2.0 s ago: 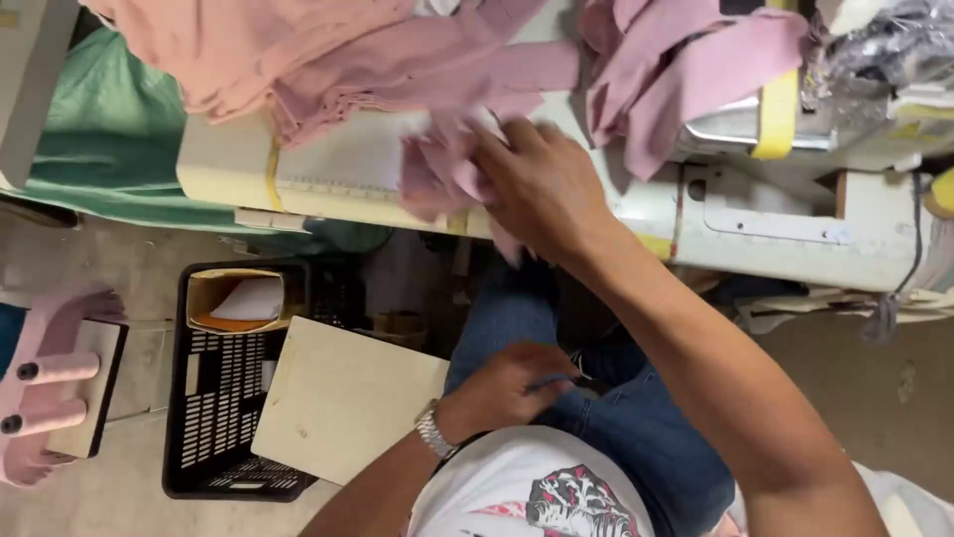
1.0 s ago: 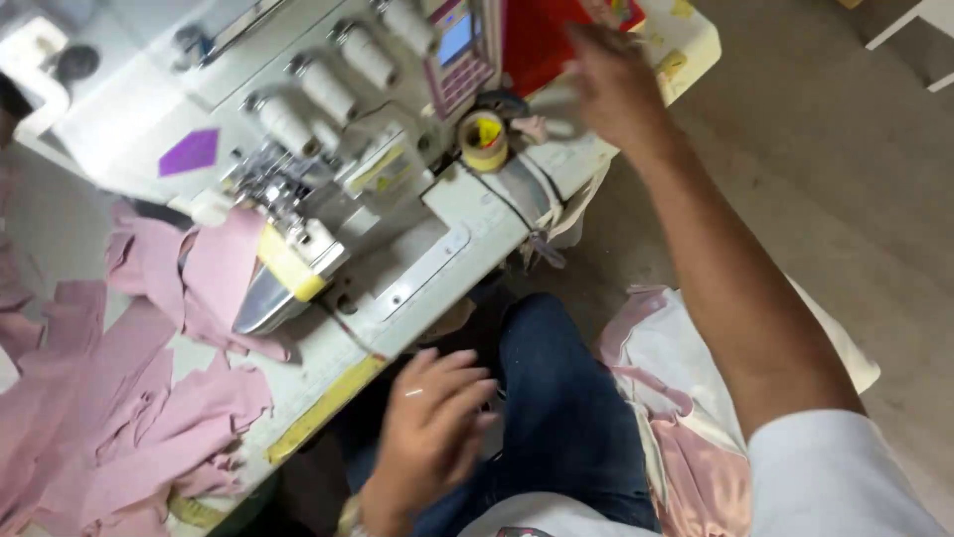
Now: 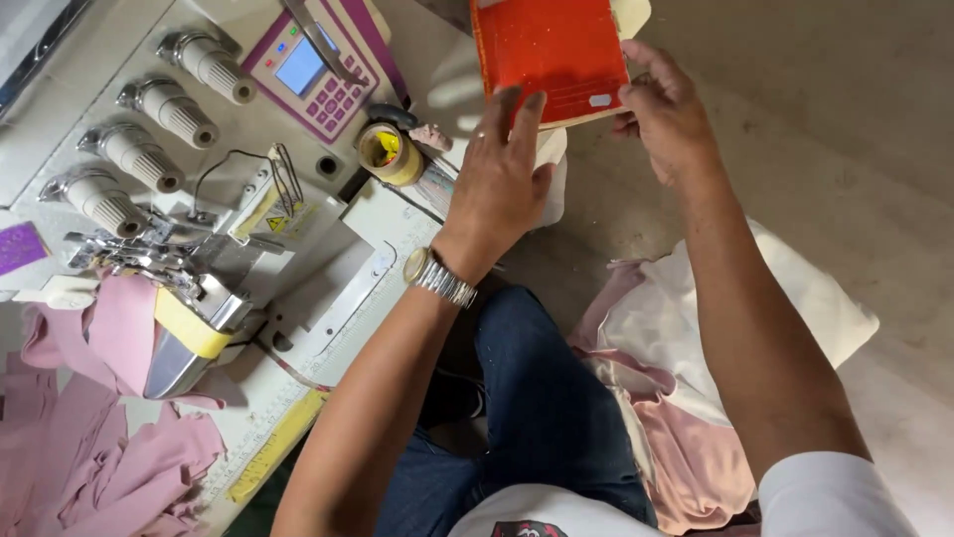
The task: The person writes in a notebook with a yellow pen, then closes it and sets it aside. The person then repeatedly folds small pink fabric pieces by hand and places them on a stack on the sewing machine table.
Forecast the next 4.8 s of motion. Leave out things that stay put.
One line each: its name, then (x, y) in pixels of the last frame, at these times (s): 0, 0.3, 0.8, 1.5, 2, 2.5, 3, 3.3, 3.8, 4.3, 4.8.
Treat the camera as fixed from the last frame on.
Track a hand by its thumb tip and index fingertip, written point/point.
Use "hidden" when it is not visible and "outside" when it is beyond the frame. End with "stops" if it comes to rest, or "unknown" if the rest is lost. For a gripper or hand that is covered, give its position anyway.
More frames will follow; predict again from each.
red-covered notebook: (549, 57) (542, 50) (543, 38) (508, 23) (479, 47) (487, 57) (482, 49) (488, 68) stops
yellow pen: hidden hidden hidden hidden (609, 37) (612, 52) (615, 66) outside outside outside outside
left hand: (545, 165)/(540, 96) (554, 137)/(541, 66) (585, 138)/(551, 53) (533, 109)/(482, 56) (486, 103)/(488, 151) (530, 216)/(450, 169) (537, 107)/(517, 66) (537, 126)/(530, 89) (542, 111)/(529, 81) stops
right hand: (629, 93)/(625, 46) (633, 85)/(619, 37) (674, 64)/(653, 45) (576, 61)/(571, 55) outside (443, 103)/(502, 12) (599, 36)/outside outside outside outside outside

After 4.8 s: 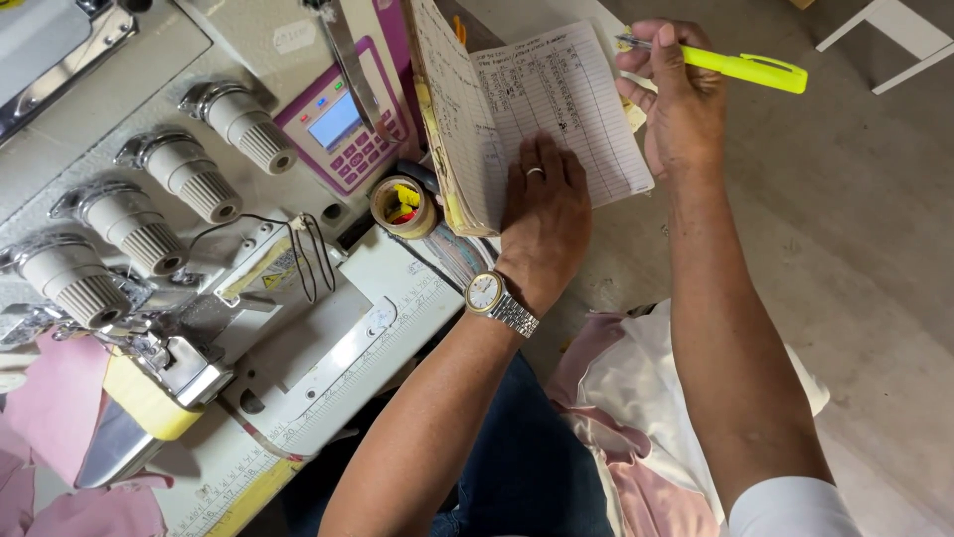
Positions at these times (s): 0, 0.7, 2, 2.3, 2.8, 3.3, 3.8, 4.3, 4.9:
red-covered notebook: (514, 122) (514, 121) (537, 118) (540, 117) stops
yellow pen: (718, 63) (717, 108) (718, 142) (715, 143) (719, 143) stops
left hand: (568, 182)/(558, 146) (565, 183)/(557, 144) (560, 204)/(575, 153) (561, 197)/(574, 153) (562, 192)/(571, 142) stops
right hand: (666, 29)/(643, 33) (670, 68)/(656, 62) (689, 88)/(692, 76) stops

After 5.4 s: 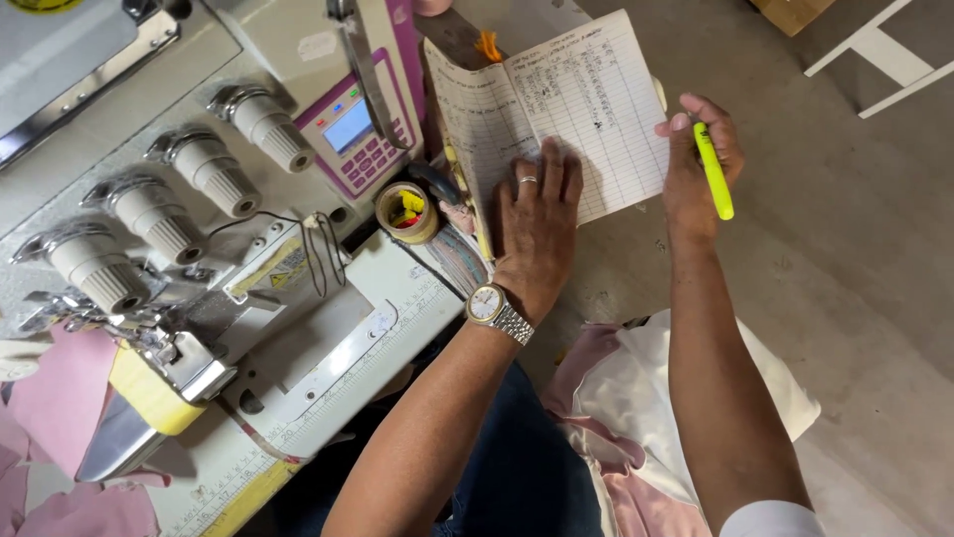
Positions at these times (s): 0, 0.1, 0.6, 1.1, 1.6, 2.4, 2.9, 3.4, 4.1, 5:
yellow pen: (711, 167) (711, 168) (711, 168) (711, 169) (711, 169) (713, 166) (748, 98) (714, 24) (701, 30) (690, 33)
left hand: (557, 204)/(569, 156) (557, 208)/(568, 156) (556, 208)/(569, 157) (554, 208)/(569, 156) (555, 209)/(569, 156) (649, 162)/(621, 122) (616, 139)/(604, 98) stops
right hand: (680, 113)/(684, 101) (681, 115)/(683, 102) (681, 114)/(682, 101) (679, 117)/(682, 103) (680, 117)/(681, 105) (681, 120)/(682, 102) (705, 64)/(689, 41) (644, 23)/(638, 52) (629, 38)/(636, 53) (620, 44)/(629, 57)

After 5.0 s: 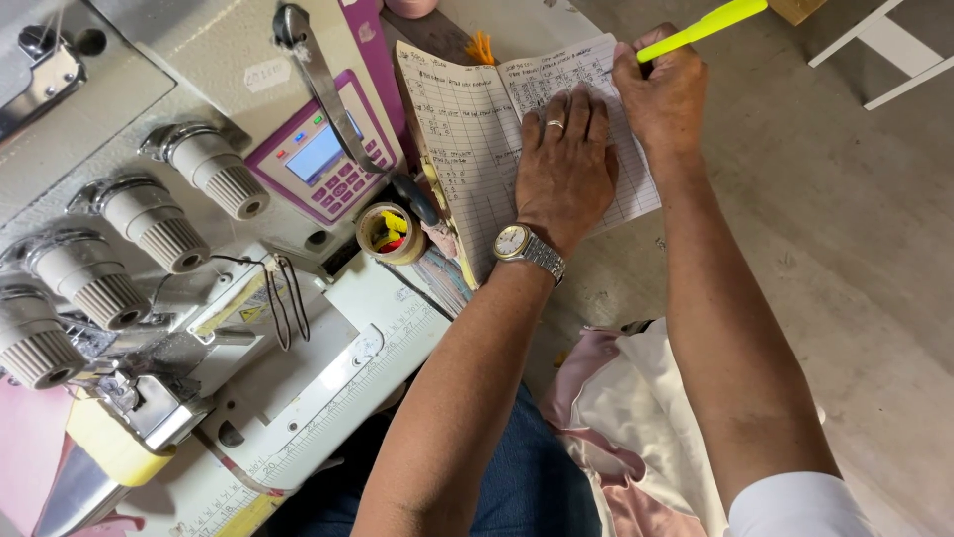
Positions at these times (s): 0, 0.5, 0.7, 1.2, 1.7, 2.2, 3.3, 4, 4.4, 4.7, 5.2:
red-covered notebook: (525, 146) (524, 144) (525, 145) (524, 143) (528, 146) (531, 157) (561, 165) (544, 118) (440, 165) stops
yellow pen: (692, 34) (691, 31) (703, 33) (694, 30) (700, 69) (575, 146) (560, 171) hidden hidden hidden hidden
left hand: (613, 147)/(599, 96) (612, 145)/(598, 95) (613, 146)/(599, 95) (613, 145)/(598, 95) (616, 144)/(600, 95) (548, 329)/(527, 282) (524, 260)/(540, 277) (557, 249)/(566, 224) outside outside outside
right hand: (617, 45)/(626, 58) (617, 40)/(625, 53) (626, 38)/(635, 52) (620, 40)/(630, 55) (642, 37)/(640, 29) (558, 107)/(532, 72) (636, 190)/(629, 188) (584, 172)/(618, 134) (575, 230)/(565, 236) outside/(387, 494) outside

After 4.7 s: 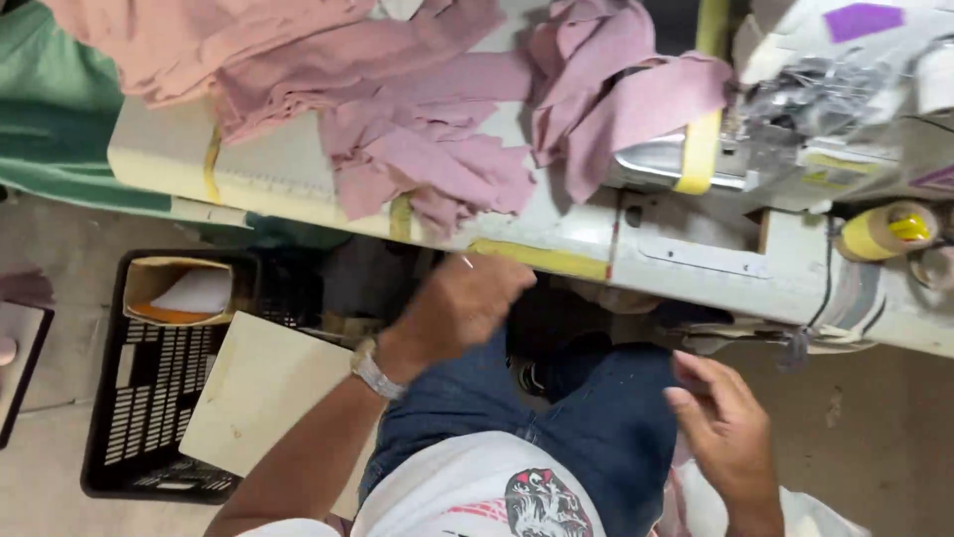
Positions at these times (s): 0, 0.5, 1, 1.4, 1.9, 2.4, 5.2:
bunch of small pink fabric pieces: (432, 164) (425, 152) (435, 175) (767, 452) outside outside outside
stack of long pink fabric strips: (432, 82) (432, 82) (432, 82) (432, 82) (432, 82) (432, 82) (464, 124)
chain of sewn pink fabric pieces: (611, 90) (611, 90) (611, 90) (611, 90) (624, 50) (564, 95) (564, 95)
left hand: (515, 287)/(536, 279) (347, 186)/(354, 161) (318, 133)/(333, 112) (393, 156)/(399, 143) (638, 45)/(620, 4) (526, 120)/(526, 107) (212, 25)/outside
right hand: (672, 393)/(678, 356) (392, 208)/(397, 112) (431, 184)/(440, 118) (855, 402)/(920, 348) outside outside (592, 315)/(588, 285)

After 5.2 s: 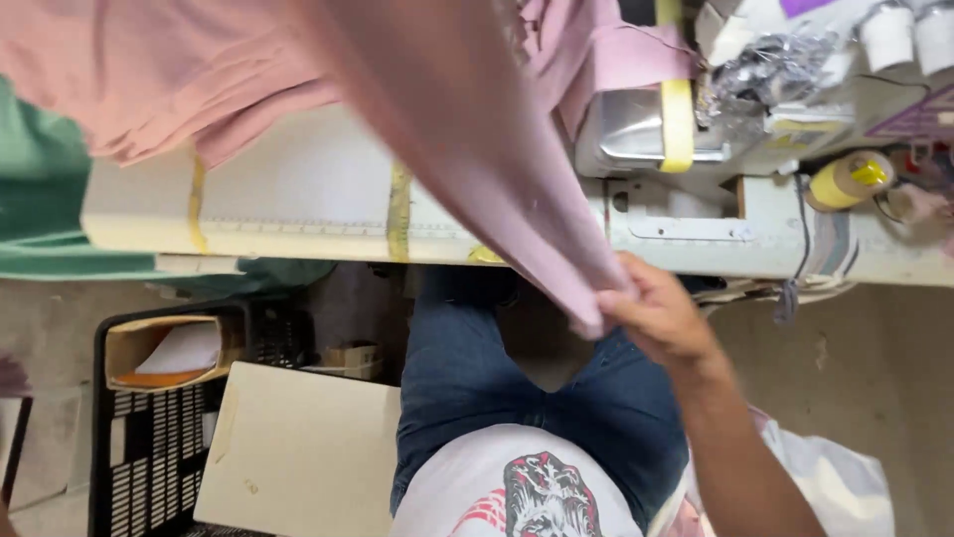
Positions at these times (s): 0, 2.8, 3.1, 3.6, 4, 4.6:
stack of long pink fabric strips: (462, 134) (533, 211) stops
long pink fabric strip: hidden (460, 188) (526, 208) (551, 203) (550, 197) (527, 204)
right hand: (603, 296)/(594, 269) (696, 280)/(684, 267) (677, 213)/(691, 207) (630, 318)/(644, 296) (670, 330)/(665, 317) (688, 230)/(690, 229)

